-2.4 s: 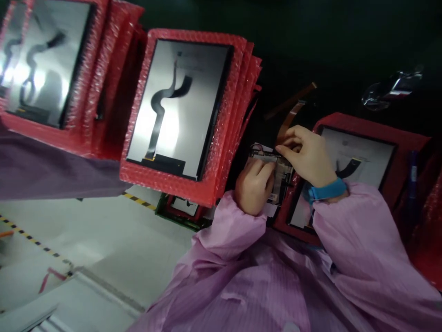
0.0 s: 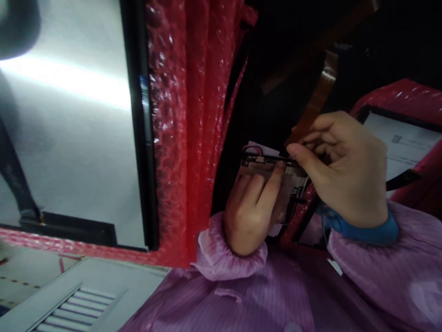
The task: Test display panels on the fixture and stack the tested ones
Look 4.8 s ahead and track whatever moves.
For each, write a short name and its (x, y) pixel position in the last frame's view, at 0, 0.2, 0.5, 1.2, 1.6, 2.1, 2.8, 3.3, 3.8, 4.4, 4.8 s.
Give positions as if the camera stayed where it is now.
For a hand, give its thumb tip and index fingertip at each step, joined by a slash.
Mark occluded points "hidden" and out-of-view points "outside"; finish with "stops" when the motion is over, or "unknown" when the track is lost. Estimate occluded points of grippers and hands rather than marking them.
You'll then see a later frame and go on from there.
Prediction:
orange flex cable: (316, 103) (312, 101) (312, 102) (308, 102) (303, 100) (298, 96) (297, 102) (297, 102) (298, 91) (298, 78) (274, 109)
left hand: (277, 186)/(283, 166) (278, 185)/(283, 172) (276, 186)/(284, 173) (276, 184)/(284, 175) (279, 184)/(282, 176) (279, 184)/(281, 174) (276, 185)/(279, 157) (273, 176)/(276, 152) (292, 120)/(303, 69) (284, 118)/(310, 54) (295, 77)/(291, 2)
right hand: (291, 143)/(295, 136) (289, 147)/(294, 139) (289, 148)/(294, 140) (289, 152)/(294, 146) (283, 153)/(292, 134) (282, 153)/(288, 132) (307, 143)/(315, 124) outside (379, 187)/(371, 183) (379, 206)/(373, 226) (364, 212)/(356, 219)

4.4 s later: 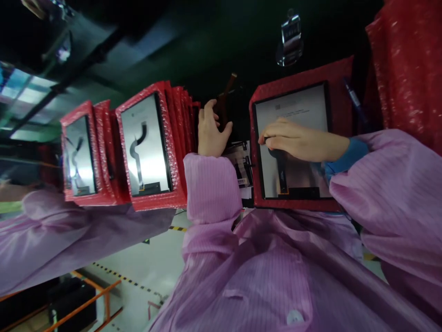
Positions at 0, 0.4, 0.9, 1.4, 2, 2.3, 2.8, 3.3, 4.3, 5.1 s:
orange flex cable: (221, 109) (220, 125) (215, 111) (229, 121) (241, 131) (244, 134) (242, 133) (245, 138) stops
left hand: (229, 127)/(218, 100) (218, 109)/(201, 94) (207, 105)/(195, 87) (238, 115)/(240, 121) (251, 127)/(250, 131) (254, 131)/(254, 132) (251, 130)/(249, 136) (255, 137)/(250, 141) (254, 138)/(250, 143) (256, 141)/(248, 144)
right hand: (265, 140)/(275, 153) (260, 146)/(266, 155) (262, 138)/(254, 150) (262, 145)/(269, 151) (257, 142)/(264, 147) (254, 142)/(262, 146) (258, 139)/(269, 147) (250, 143)/(259, 149) (253, 144)/(266, 147) (256, 144)/(265, 147)

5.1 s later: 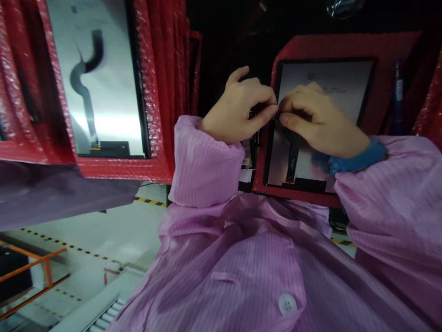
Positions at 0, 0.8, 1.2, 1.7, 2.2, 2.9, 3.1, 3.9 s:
display panel with black ribbon cable: (318, 127) (318, 127) (318, 127) (318, 127) (318, 127) (318, 127) (318, 127) (315, 136)
orange flex cable: (260, 109) (261, 110) (261, 110) (262, 110) (262, 111) (260, 110) (262, 101) (251, 106)
left hand: (282, 113)/(267, 116) (274, 111)/(268, 121) (279, 112)/(268, 117) (278, 113)/(269, 118) (278, 116)/(269, 118) (274, 120)/(268, 121) (282, 105)/(276, 95) (248, 159)/(256, 144)
right hand: (277, 117)/(288, 124) (278, 117)/(289, 123) (277, 119)/(288, 123) (277, 119)/(289, 123) (276, 120)/(287, 124) (271, 123)/(284, 126) (281, 110)/(284, 114) (334, 193)/(351, 169)

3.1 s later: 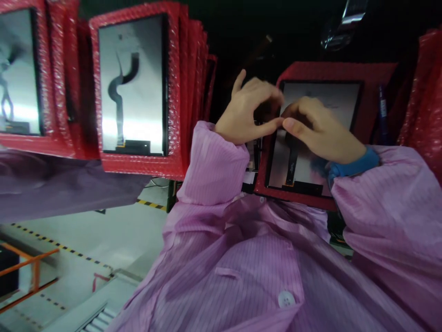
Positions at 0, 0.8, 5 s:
display panel with black ribbon cable: (314, 139) (313, 144) (259, 138)
orange flex cable: (266, 113) (236, 92) (236, 92)
left hand: (283, 117)/(278, 108) (251, 162)/(259, 150) (233, 152)/(248, 109)
right hand: (282, 120)/(284, 124) (328, 195)/(343, 174) (280, 173)/(301, 123)

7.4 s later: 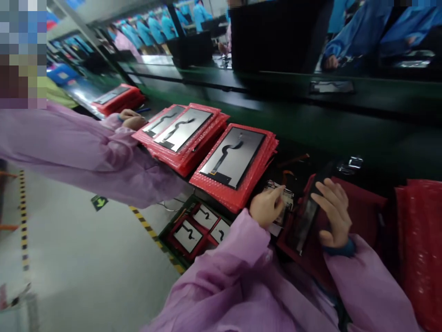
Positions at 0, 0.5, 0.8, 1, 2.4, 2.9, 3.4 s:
display panel with black ribbon cable: (312, 210) (312, 218) (311, 217) (309, 215) hidden (329, 225) (329, 225)
left hand: (279, 198)/(283, 189) (280, 210)/(282, 204) (285, 221)/(288, 213) (287, 221)/(290, 213) (298, 228)/(296, 216) (300, 229)/(297, 217) (296, 221)/(295, 213)

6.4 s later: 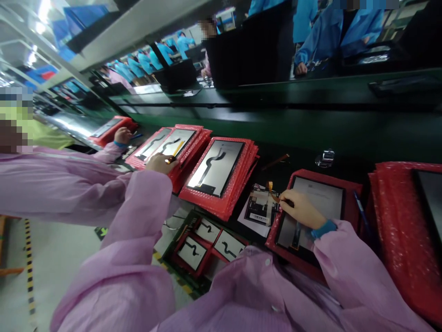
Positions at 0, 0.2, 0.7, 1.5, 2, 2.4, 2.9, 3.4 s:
orange flex cable: (271, 189) (271, 189) (271, 189) (279, 196) (276, 196) (269, 172) stops
orange flex cable: (176, 150) (178, 153) (213, 147) (281, 173) stops
left hand: (179, 161)/(175, 160) (177, 162)/(177, 161) (216, 149)/(218, 145) (278, 199)/(279, 199) (275, 197)/(276, 200) (256, 179)/(258, 170) (264, 191)/(268, 190) (262, 193)/(266, 188)
right hand: (281, 201)/(282, 207) (281, 201)/(283, 207) (281, 204)/(282, 209) (281, 203)/(279, 208) (280, 203)/(280, 210) (290, 187)/(285, 189) (280, 187)/(281, 189) (268, 183)/(269, 189)

